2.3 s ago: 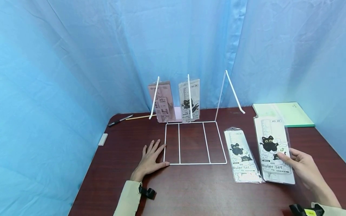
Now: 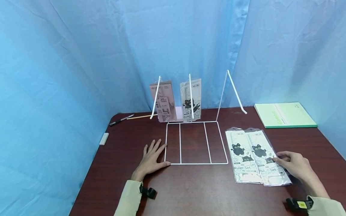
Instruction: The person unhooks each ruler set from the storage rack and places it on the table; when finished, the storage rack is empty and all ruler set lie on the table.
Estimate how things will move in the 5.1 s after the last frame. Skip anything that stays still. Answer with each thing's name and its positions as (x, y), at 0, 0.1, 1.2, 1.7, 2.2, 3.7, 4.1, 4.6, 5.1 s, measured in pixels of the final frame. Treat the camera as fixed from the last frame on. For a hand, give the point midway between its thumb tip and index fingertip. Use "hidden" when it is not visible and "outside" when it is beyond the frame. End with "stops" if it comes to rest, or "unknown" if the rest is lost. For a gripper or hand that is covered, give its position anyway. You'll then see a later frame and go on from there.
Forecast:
right hand: (278, 155) (278, 156) (258, 140) (235, 131) (219, 121) (205, 108) (202, 108) (197, 108) (196, 109)

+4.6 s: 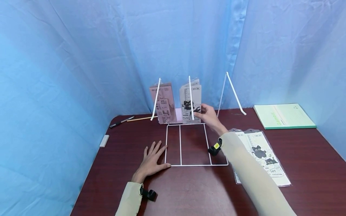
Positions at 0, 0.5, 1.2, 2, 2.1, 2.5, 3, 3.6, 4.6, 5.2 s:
white ruler set pack with black cat: (191, 104) (191, 106) (191, 108) (192, 110) (192, 111) (191, 112) (192, 114) (192, 118) (193, 123) (194, 127)
right hand: (197, 110) (196, 111) (197, 114) (197, 115) (197, 116) (196, 117) (196, 119) (197, 123) (198, 128) (198, 132)

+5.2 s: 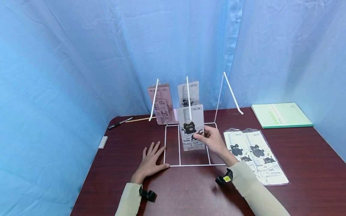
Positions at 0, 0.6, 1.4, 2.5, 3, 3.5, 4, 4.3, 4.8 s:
white ruler set pack with black cat: (192, 127) (193, 132) (192, 137) (193, 143) (194, 145) (200, 147) (208, 149) (213, 149) (222, 148)
right hand: (196, 132) (197, 136) (196, 142) (198, 149) (198, 151) (206, 153) (214, 154) (218, 154) (228, 153)

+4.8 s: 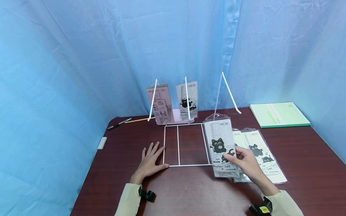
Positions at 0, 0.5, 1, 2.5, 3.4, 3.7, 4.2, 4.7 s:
white ruler set pack with black cat: (221, 148) (232, 145) (247, 140) (286, 142) (289, 152) (288, 154) (285, 155) (285, 156)
right hand: (226, 152) (239, 151) (253, 145) (289, 143) (296, 148) (297, 149) stops

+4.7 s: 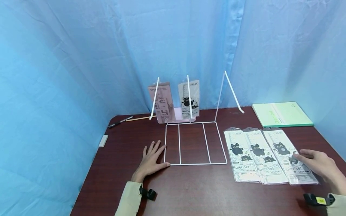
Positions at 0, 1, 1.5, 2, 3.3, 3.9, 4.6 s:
right hand: (301, 151) (266, 134) (244, 126) (224, 119) (200, 105) (196, 107) (195, 109)

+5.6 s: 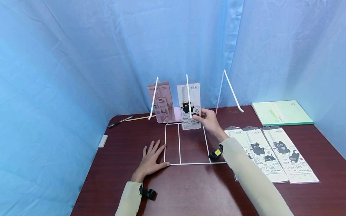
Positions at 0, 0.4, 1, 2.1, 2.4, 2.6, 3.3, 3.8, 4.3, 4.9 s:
white ruler set pack with black cat: (190, 107) (190, 109) (191, 113) (192, 121) (193, 124) (192, 125) (193, 131) (194, 135) (195, 139) (195, 142)
right hand: (195, 114) (196, 117) (197, 121) (199, 130) (199, 132) (200, 134) (200, 138) (201, 143) (201, 146) (202, 151)

